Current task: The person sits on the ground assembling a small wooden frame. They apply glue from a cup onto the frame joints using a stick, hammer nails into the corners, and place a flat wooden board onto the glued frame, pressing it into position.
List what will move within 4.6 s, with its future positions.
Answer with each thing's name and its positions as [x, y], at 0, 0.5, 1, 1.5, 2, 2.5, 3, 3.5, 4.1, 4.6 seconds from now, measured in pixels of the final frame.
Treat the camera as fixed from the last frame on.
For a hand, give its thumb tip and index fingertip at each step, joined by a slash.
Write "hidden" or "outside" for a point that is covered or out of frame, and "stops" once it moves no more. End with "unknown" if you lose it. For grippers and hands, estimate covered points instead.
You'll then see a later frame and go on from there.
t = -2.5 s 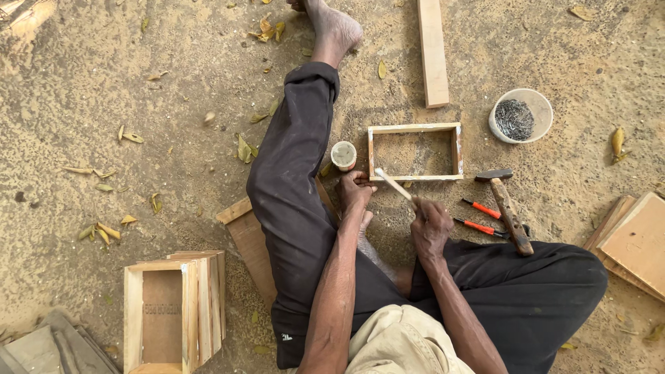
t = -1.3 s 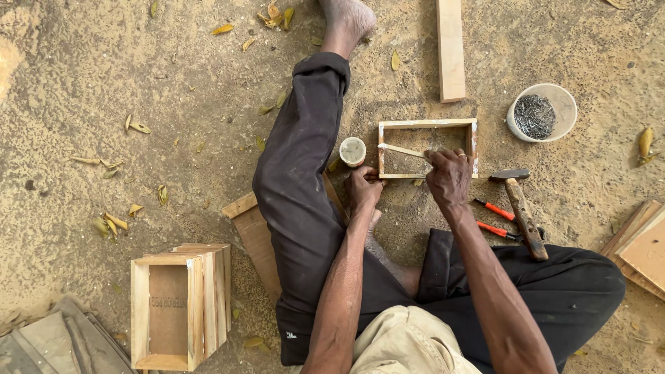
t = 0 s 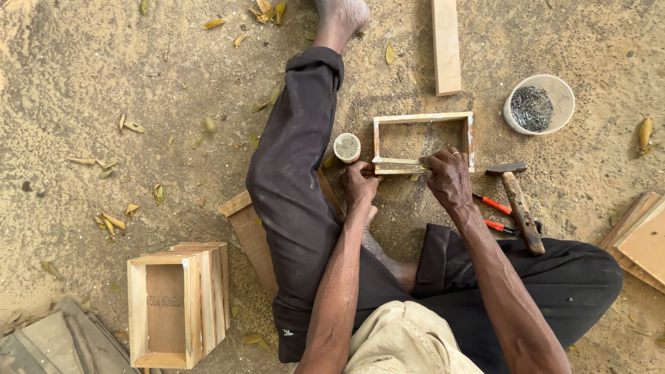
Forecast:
wooden glue stick: [403, 161] [403, 162] [411, 154] [405, 166] [411, 177] [579, 183] outside outside stops
left hand: [381, 174]/[376, 168] [383, 175]/[377, 170] [382, 171]/[374, 167] [378, 169]/[373, 163] [377, 168]/[376, 163] [372, 168]/[366, 160] [372, 163]/[363, 156] [356, 171]/[354, 169] [374, 213]/[372, 193] [285, 218]/[273, 205]
right hand: [433, 167]/[420, 158] [427, 158]/[421, 158] [432, 154]/[427, 155] [432, 174]/[421, 167] [435, 196]/[424, 182] [552, 212]/[559, 204] [656, 230]/[661, 220] [590, 209]/[600, 203] [527, 194]/[532, 189] [562, 222]/[569, 218]

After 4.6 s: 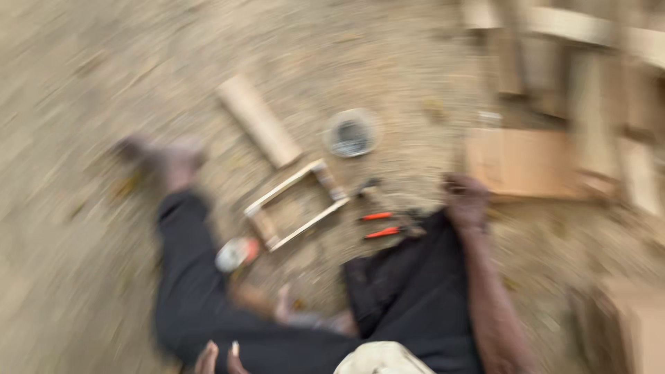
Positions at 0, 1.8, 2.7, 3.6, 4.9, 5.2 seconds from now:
flat rectangular brown board: hidden [553, 216] [306, 209] stops
left hand: [233, 335]/[215, 332] [347, 283]/[338, 258] [304, 248]/[274, 239] [296, 254]/[283, 241] [289, 256]/[277, 239] [287, 256]/[278, 240]
right hand: [447, 183]/[449, 177] [611, 254]/[633, 236] [345, 218]/[348, 184] [355, 207]/[347, 203] [365, 205]/[361, 203] [356, 207]/[350, 203]

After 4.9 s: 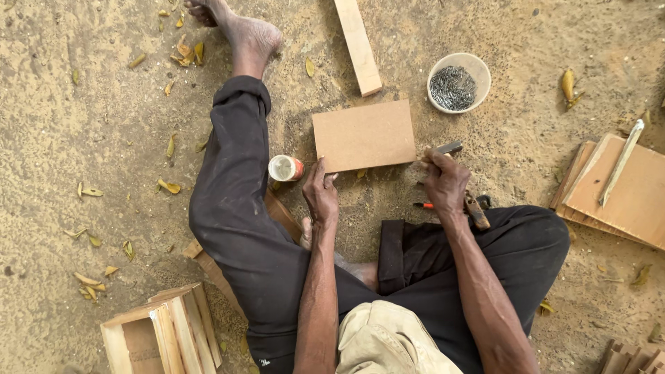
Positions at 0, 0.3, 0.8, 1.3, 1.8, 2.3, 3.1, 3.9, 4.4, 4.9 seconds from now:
flat rectangular brown board: [364, 136] [363, 136] [363, 137] [363, 139] [364, 139] [364, 139] [372, 148] stops
left hand: [326, 176]/[322, 154] [325, 175]/[322, 155] [331, 165]/[312, 160] [329, 168]/[316, 162] [330, 169]/[317, 163] [334, 168]/[310, 157] [348, 174]/[313, 160] [370, 169]/[330, 149] [368, 175]/[353, 149] [377, 162]/[387, 147]
right hand: [429, 155]/[426, 151] [419, 153]/[414, 146] [415, 151]/[416, 146] [413, 156]/[414, 150] [415, 155]/[416, 149] [421, 150]/[420, 143] [435, 174]/[442, 156] outside [579, 332]/[598, 317] [514, 152]/[510, 143]

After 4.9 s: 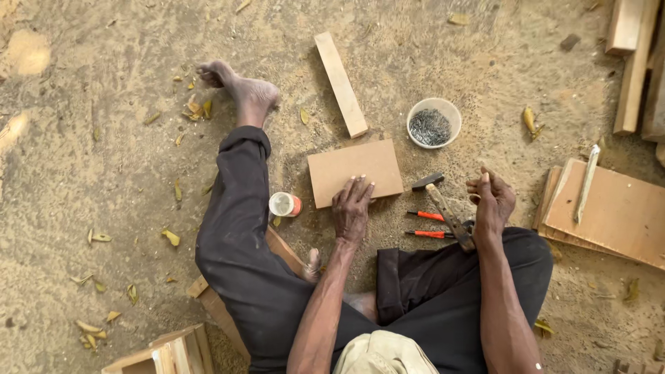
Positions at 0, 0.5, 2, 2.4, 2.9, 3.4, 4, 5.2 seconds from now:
left hand: [366, 196]/[373, 182] [356, 206]/[366, 189] [405, 148]/[406, 153] [413, 146]/[412, 151] [414, 152]/[417, 152] [414, 153]/[424, 142] [373, 204]/[375, 200] [390, 201]/[389, 197]
right hand: [486, 179]/[482, 172] [439, 189]/[439, 179] [410, 193]/[412, 181] [416, 194]/[414, 181] [419, 195]/[417, 185] [429, 191]/[427, 178] [432, 200]/[431, 189] [411, 215]/[414, 183]

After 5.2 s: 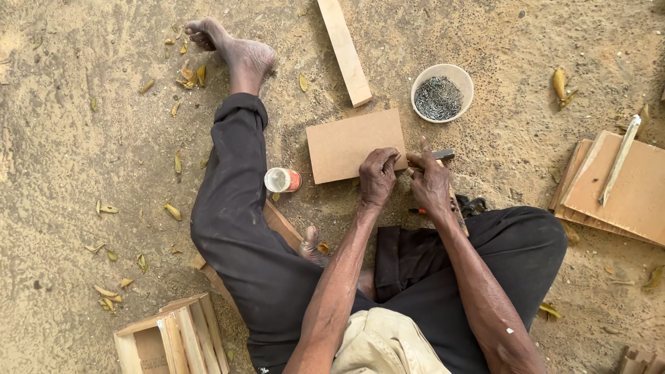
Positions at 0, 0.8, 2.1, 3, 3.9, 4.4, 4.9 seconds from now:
wooden-handled hammer: [450, 194] [446, 194] [441, 187] [443, 187] [441, 186] [449, 181] [436, 188]
left hand: [397, 155]/[396, 151] [403, 155]/[398, 148] [406, 161]/[401, 152] [406, 159]/[402, 154] [406, 161]/[404, 155] [404, 170]/[398, 155] [390, 175]/[397, 161]
right hand: [419, 170]/[423, 135] [436, 202]/[460, 174] [439, 205]/[455, 175] [447, 201]/[450, 180] [450, 203]/[444, 182] [454, 201]/[455, 177] [435, 209]/[443, 185]

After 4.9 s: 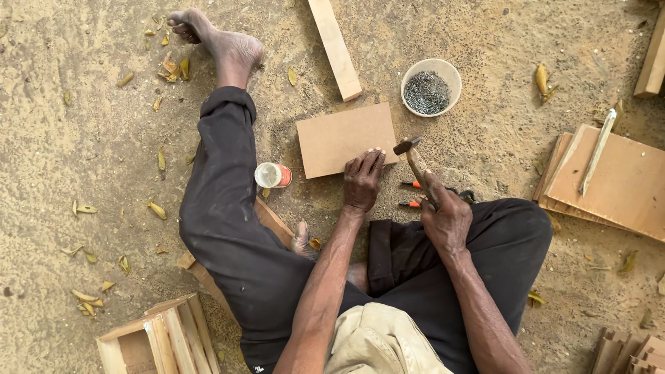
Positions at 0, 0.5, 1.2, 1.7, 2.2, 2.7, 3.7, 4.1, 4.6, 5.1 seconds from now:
wooden-handled hammer: [422, 178] [442, 174] [433, 180] [432, 185] [432, 185] [432, 185] [435, 181] [425, 184] [427, 183] [421, 184]
left hand: [376, 167]/[383, 152] [387, 146]/[376, 101] [384, 145]/[377, 99] [343, 151]/[305, 125] [336, 151]/[299, 138] [339, 153]/[311, 133] [380, 149]/[382, 122] stops
right hand: [421, 199]/[429, 175] [431, 192]/[451, 170] [422, 194]/[444, 170] [399, 163]/[401, 151] [395, 163]/[397, 148] [396, 163]/[395, 151] [426, 199]/[443, 175] [430, 205]/[435, 182] [434, 204]/[434, 185] [427, 209]/[427, 188]

